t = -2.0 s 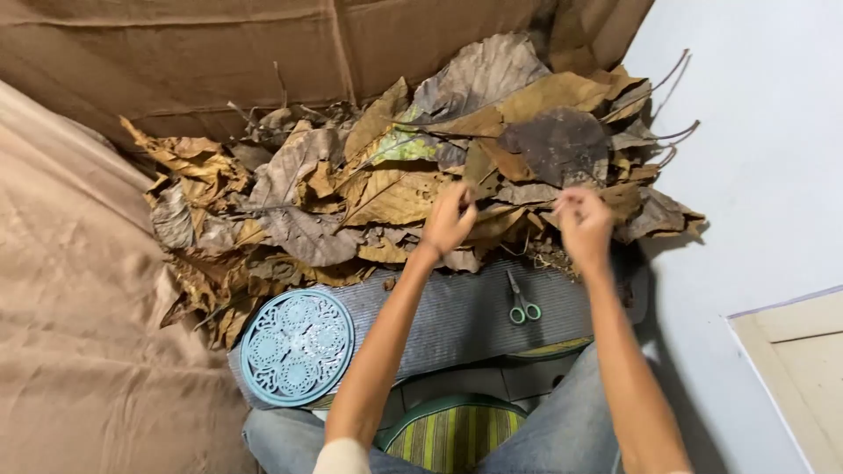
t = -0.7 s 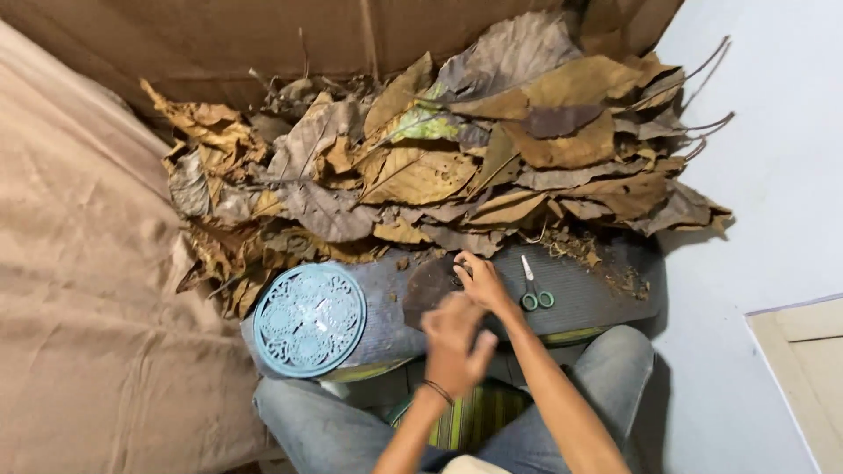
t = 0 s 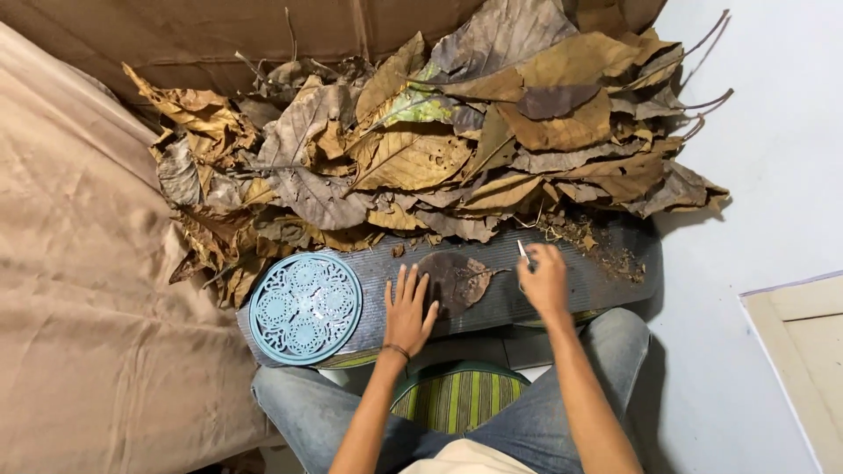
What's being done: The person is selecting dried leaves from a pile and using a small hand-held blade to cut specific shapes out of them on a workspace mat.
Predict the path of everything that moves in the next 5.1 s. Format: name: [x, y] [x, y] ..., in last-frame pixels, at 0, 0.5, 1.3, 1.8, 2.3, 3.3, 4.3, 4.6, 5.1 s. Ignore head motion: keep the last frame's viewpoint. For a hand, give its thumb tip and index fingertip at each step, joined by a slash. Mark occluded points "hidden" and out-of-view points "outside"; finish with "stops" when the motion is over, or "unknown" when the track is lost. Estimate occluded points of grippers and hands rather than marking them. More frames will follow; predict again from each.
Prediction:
small green-handled scissors: [528, 263] [523, 272] [508, 301] [497, 288] [497, 293] [508, 282] stops
right hand: [523, 264]/[525, 254] [529, 286]/[539, 286] [511, 291]/[507, 314] [493, 285]/[499, 302] [495, 295]/[499, 305] [533, 235]/[537, 225] [504, 236]/[502, 233] [503, 237]/[508, 229] [512, 236]/[511, 233]

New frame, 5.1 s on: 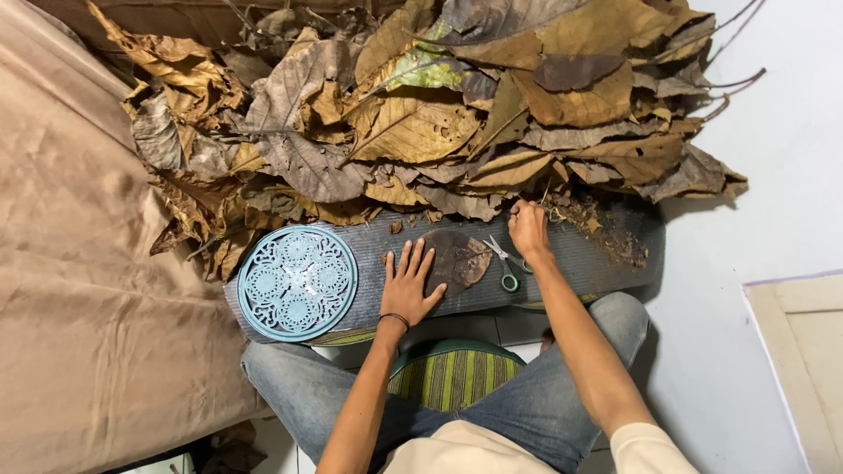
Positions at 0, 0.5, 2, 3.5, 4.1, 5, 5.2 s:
small green-handled scissors: [508, 263] [508, 263] [511, 286] [503, 299] [501, 298] [492, 291] [492, 289]
left hand: [446, 285]/[434, 250] [447, 285]/[435, 250] [456, 285]/[424, 255] [466, 287]/[424, 253] stops
right hand: [515, 216]/[514, 213] [578, 247]/[578, 240] [519, 301]/[520, 298] [513, 312]/[518, 317] [511, 309]/[517, 313] [506, 302]/[512, 302] [505, 300]/[512, 301]

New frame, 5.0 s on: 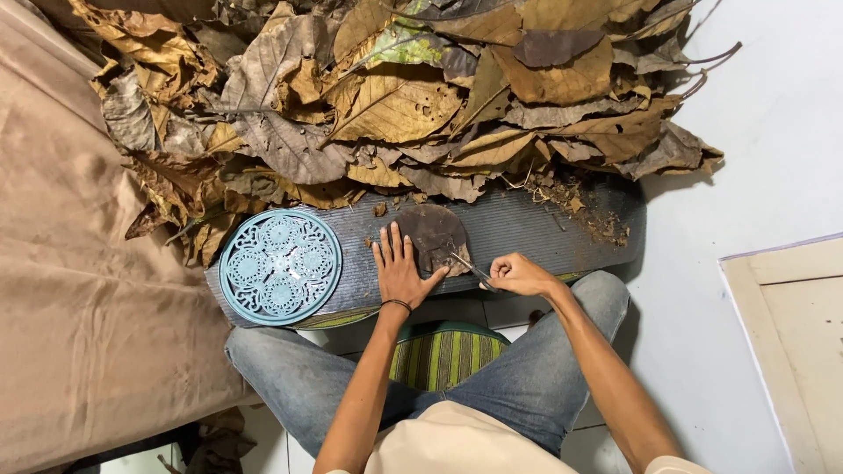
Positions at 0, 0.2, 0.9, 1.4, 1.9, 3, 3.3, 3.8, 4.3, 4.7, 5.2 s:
small green-handled scissors: [477, 273] [477, 271] [471, 265] [469, 264] [460, 259] [456, 254] [450, 248] [448, 248] [443, 245] [439, 244] [435, 242]
left hand: [451, 269]/[408, 237] [451, 270]/[408, 237] [451, 271]/[408, 237] [450, 270]/[409, 236] [450, 272]/[408, 238] [442, 287]/[418, 249] stops
right hand: [490, 283]/[496, 283] [489, 281]/[496, 282] [479, 268]/[486, 274] [479, 268]/[485, 271] [471, 261]/[479, 262] [466, 256]/[473, 257] [461, 249]/[469, 250] [457, 249]/[466, 249] [453, 247]/[461, 247] [446, 246]/[456, 246] [442, 245]/[451, 244]

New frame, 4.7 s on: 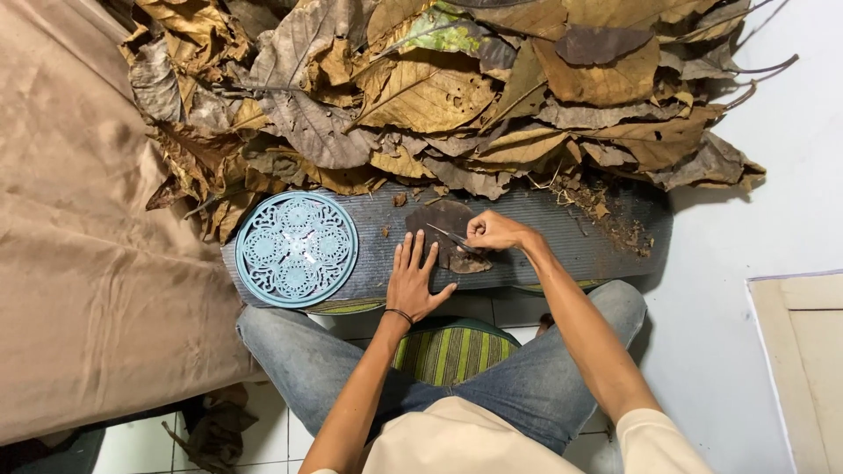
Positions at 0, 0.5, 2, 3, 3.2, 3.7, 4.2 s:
small green-handled scissors: [457, 240] [453, 237] [432, 231] [516, 282] [517, 284] [513, 276] [513, 275]
right hand: [465, 242]/[474, 243] [461, 241]/[470, 241] [437, 232]/[449, 232] [526, 291]/[533, 296] [526, 292]/[536, 296] [518, 281]/[528, 283] [520, 281]/[527, 285]

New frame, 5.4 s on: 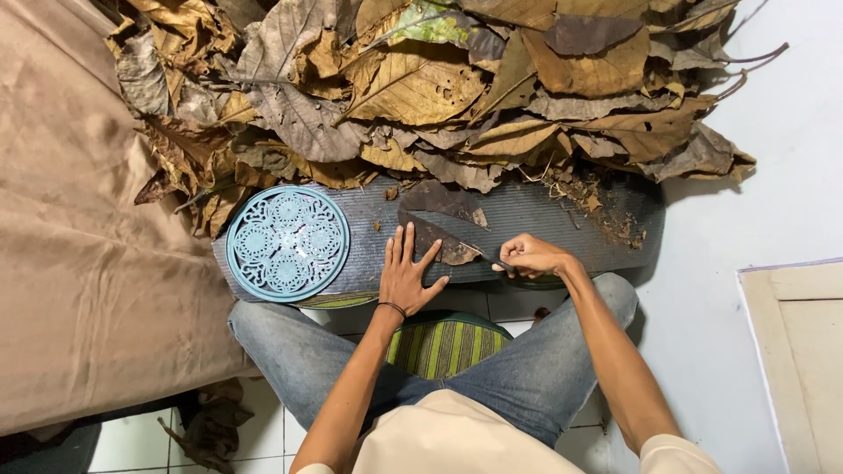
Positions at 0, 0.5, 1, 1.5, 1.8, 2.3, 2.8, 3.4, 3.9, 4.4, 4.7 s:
small green-handled scissors: [494, 261] [491, 258] [484, 254] [482, 253] [480, 252] [476, 249] [474, 247] [471, 247] [471, 246] [480, 253] [473, 251]
right hand: [502, 261]/[505, 269] [497, 257]/[503, 262] [489, 250]/[496, 256] [490, 253]/[496, 254] [486, 252]/[495, 253] [482, 249]/[492, 251] [481, 250]/[489, 249] [477, 248]/[487, 249] [481, 255]/[490, 250] [493, 258]/[502, 256] [482, 250]/[493, 253]

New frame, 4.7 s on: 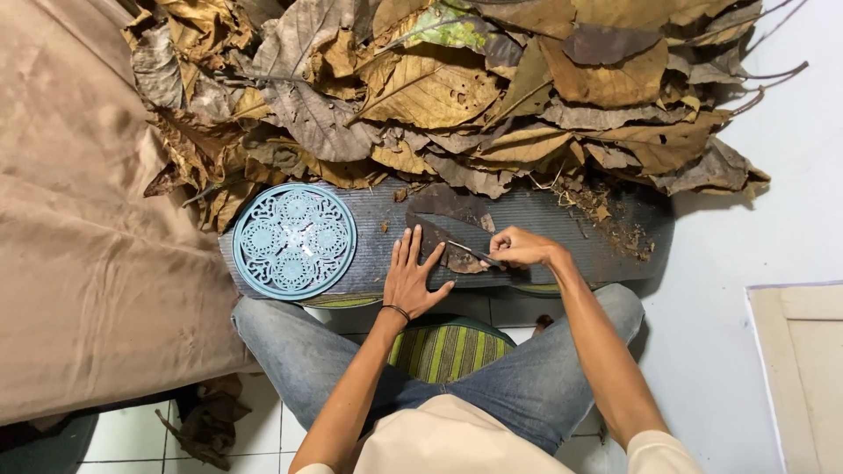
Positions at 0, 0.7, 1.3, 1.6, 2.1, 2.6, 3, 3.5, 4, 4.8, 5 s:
small green-handled scissors: [479, 255] [469, 248] [463, 247] [459, 245] [453, 243] [449, 242] [446, 240] [441, 236] [436, 234] [425, 227] [438, 235]
right hand: [489, 255]/[500, 259] [477, 252]/[488, 254] [473, 254]/[481, 253] [468, 252]/[478, 251] [463, 252]/[472, 249] [456, 249]/[466, 246] [455, 248]/[465, 245] [448, 245]/[459, 241] [445, 243]/[455, 239] [434, 240]/[446, 236] [451, 242]/[462, 240]

